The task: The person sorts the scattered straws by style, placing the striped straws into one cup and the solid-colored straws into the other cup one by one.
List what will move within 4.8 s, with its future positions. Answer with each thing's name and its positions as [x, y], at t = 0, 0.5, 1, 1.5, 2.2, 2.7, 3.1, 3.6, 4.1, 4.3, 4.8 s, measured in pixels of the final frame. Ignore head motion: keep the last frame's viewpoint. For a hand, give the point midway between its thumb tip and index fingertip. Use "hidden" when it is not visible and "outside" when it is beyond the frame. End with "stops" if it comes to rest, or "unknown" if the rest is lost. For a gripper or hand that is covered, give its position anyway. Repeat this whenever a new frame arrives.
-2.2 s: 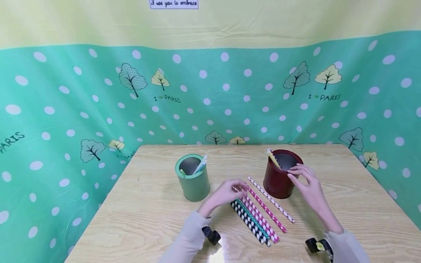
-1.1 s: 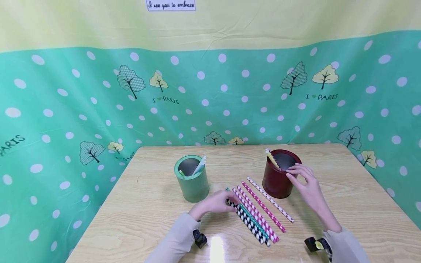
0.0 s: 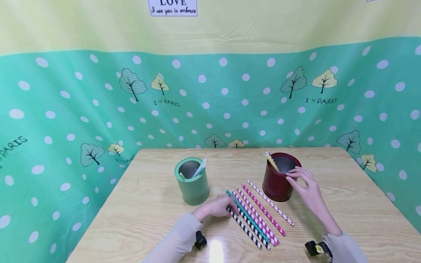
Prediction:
black and white striped straw: [241, 224] [243, 223] [242, 213] [244, 195] [248, 167] [253, 155] [260, 152] [266, 154] [268, 156] [270, 158] [275, 165]
left hand: [233, 217] [233, 218] [235, 213] [242, 199] [249, 173] [256, 161] [262, 154] [267, 153] [269, 155] [268, 155] [259, 160]

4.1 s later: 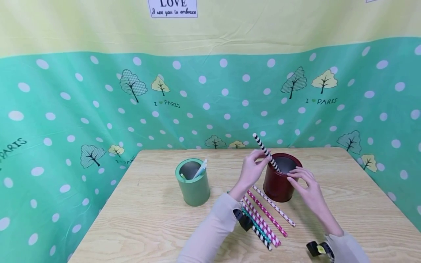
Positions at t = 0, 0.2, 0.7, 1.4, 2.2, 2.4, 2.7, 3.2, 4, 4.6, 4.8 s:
black and white striped straw: [269, 156] [271, 159] [276, 166] stops
black and white striped straw: [255, 229] [255, 229] [255, 229] [255, 229] [255, 229] [255, 229] [252, 223] [251, 224] [250, 225] [252, 220] [255, 219]
left hand: [269, 155] [269, 155] [259, 160] [252, 183] [245, 204] [244, 208] [242, 211] [240, 215] [238, 219] [240, 217] [242, 215]

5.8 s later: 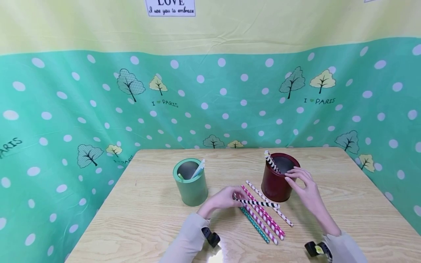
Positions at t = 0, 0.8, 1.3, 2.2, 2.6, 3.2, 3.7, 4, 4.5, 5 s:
black and white striped straw: [254, 202] [253, 186] [252, 172] [254, 149] [261, 149] [266, 151] [273, 163] stops
left hand: [244, 204] [247, 193] [252, 180] [259, 156] [264, 152] [269, 153] [258, 157] [251, 170] [245, 182] [244, 195]

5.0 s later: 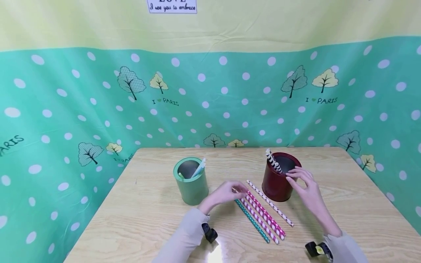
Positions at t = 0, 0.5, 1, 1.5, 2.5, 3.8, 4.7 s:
teal dotted straw: [250, 217] [250, 217] [250, 217] [248, 218] [245, 218] [249, 204] [253, 186]
left hand: [244, 195] [243, 206] [242, 209] [242, 212] [241, 218] [246, 206] [249, 191]

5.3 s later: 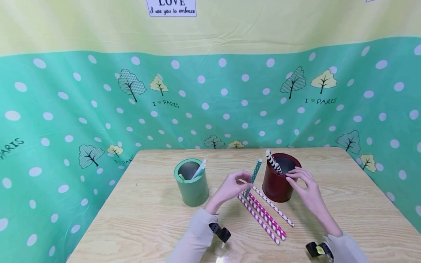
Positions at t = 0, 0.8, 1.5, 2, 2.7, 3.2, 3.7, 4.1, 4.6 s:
teal dotted straw: [253, 179] [255, 164] [255, 150] [260, 149] [273, 163] stops
left hand: [252, 183] [255, 167] [257, 155] [261, 151] [264, 156] [259, 175] [255, 198] [252, 208] [251, 211]

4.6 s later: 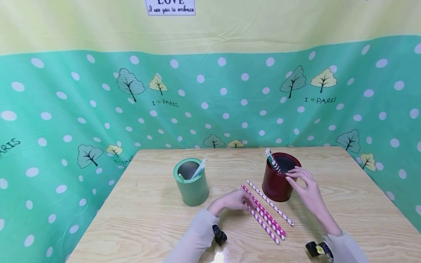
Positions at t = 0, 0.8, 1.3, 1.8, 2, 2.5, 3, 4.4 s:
pink and white striped straw: [257, 217] [254, 220] [254, 220] [256, 217] [258, 213] [258, 195] [256, 174] [264, 142]
left hand: [250, 211] [248, 218] [247, 218] [249, 215] [250, 212] [254, 198] [255, 178] [267, 142]

